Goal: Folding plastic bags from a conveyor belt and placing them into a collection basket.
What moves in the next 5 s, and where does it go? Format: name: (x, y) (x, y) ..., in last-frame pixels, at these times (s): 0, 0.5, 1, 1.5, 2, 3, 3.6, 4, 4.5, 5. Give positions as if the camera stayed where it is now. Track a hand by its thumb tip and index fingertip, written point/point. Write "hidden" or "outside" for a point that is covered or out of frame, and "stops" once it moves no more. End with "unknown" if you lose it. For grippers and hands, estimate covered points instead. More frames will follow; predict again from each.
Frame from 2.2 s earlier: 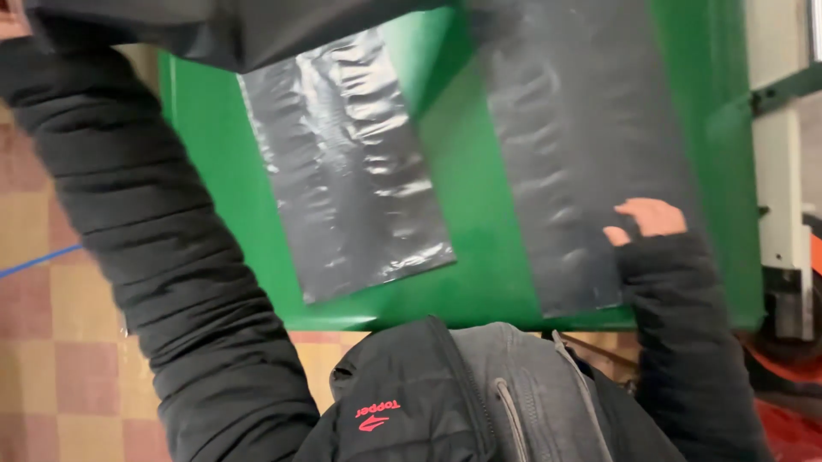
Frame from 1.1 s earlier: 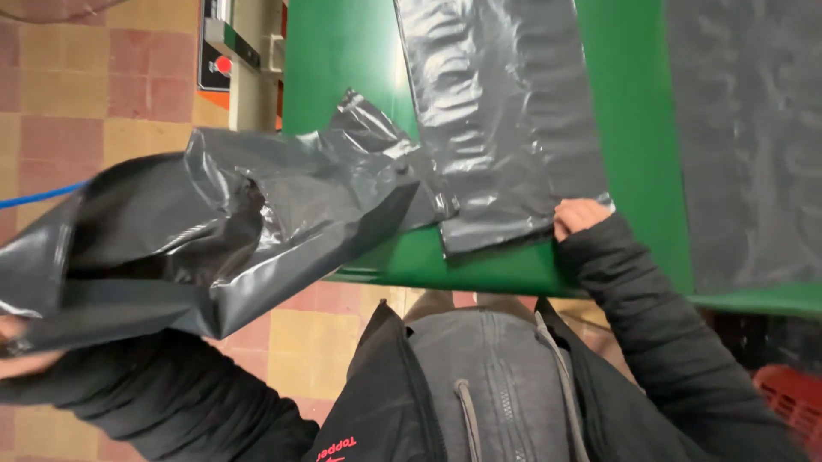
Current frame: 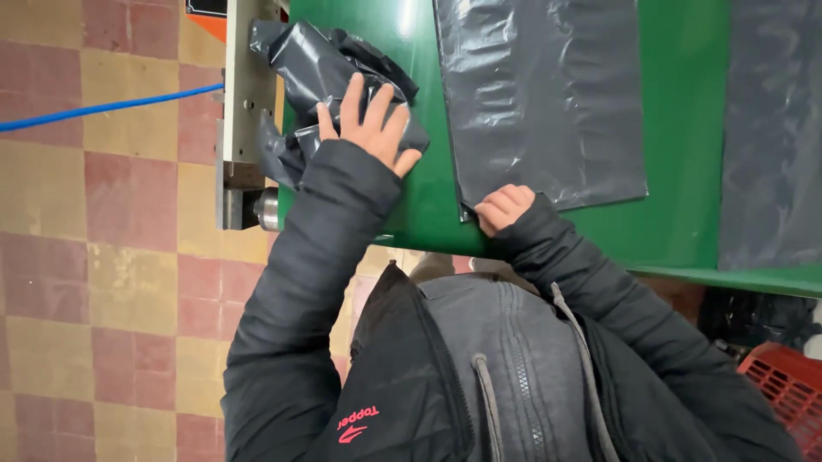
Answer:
crumpled dark gray plastic bag: (331, 96) (312, 122) stops
dark gray plastic bag: (542, 83) (531, 83) (532, 70) (542, 41) (552, 45) (727, 114) (755, 112) (706, 90) (751, 81) (693, 117)
left hand: (413, 156)/(400, 108) (447, 179)/(447, 155) (480, 139)/(457, 118) outside outside outside outside (761, 30)/(743, 14) (635, 67)/(638, 20) (539, 127)/(542, 106)
right hand: (484, 214)/(479, 208) (493, 201)/(496, 191) (501, 198)/(510, 197) (528, 197)/(536, 186) (543, 206)/(562, 203) (805, 264)/(814, 278) (775, 235)/(798, 238) (782, 227)/(805, 229) (789, 235)/(807, 239) (787, 257)/(812, 257)

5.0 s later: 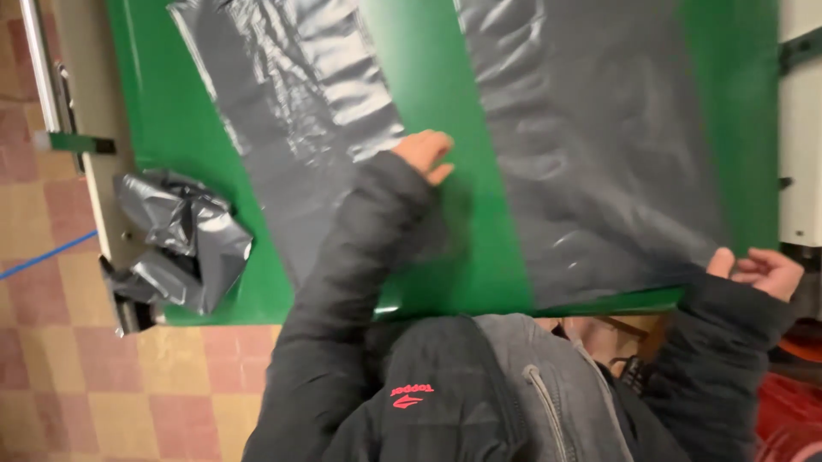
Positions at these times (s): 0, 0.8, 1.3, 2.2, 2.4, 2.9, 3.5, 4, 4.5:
dark gray plastic bag: (597, 135) (628, 164) stops
dark gray plastic bag: (308, 128) (381, 136) (375, 130) (182, 131) (199, 138) (168, 184) stops
dark gray plastic bag: hidden hidden (356, 163) (356, 163) (356, 163) (356, 163) (349, 193) (346, 181) (332, 185)
left hand: (446, 168)/(445, 147) (422, 254)/(423, 247) (406, 243)/(398, 239) (194, 206)/(206, 205) (283, 191)/(279, 191) (238, 286)/(225, 236) (356, 271)/(357, 233) (382, 232)/(379, 220) (375, 238)/(368, 230)
right hand: (724, 264)/(750, 263) (473, 255)/(466, 235) (468, 234)/(477, 197) (454, 239)/(452, 233) (450, 238)/(447, 231) (426, 257)/(427, 253) (423, 251)/(429, 250) (421, 248)/(425, 238) (408, 229)/(408, 226)

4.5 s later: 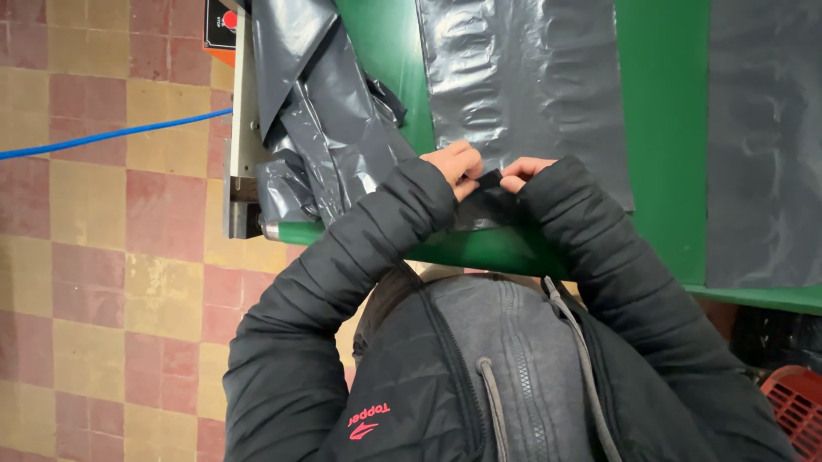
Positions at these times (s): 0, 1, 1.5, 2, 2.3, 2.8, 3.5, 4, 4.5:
dark gray plastic bag: (524, 83) (535, 41) (720, 86) outside outside (820, 96) (802, 102) outside (782, 41)
stack of flat dark gray plastic bags: hidden hidden hidden hidden hidden hidden hidden (787, 211) (688, 122)
left hand: (476, 184)/(471, 174) (485, 6)/outside outside outside outside outside (693, 92)/(727, 41) (762, 23)/(765, 28) unknown
right hand: (505, 182)/(501, 180) (637, 178)/(639, 181) (784, 254)/(787, 255) (784, 325)/(784, 317) (819, 289)/(819, 289) (813, 258)/outside (748, 264)/(769, 270) (809, 290)/outside (568, 271)/(571, 237)

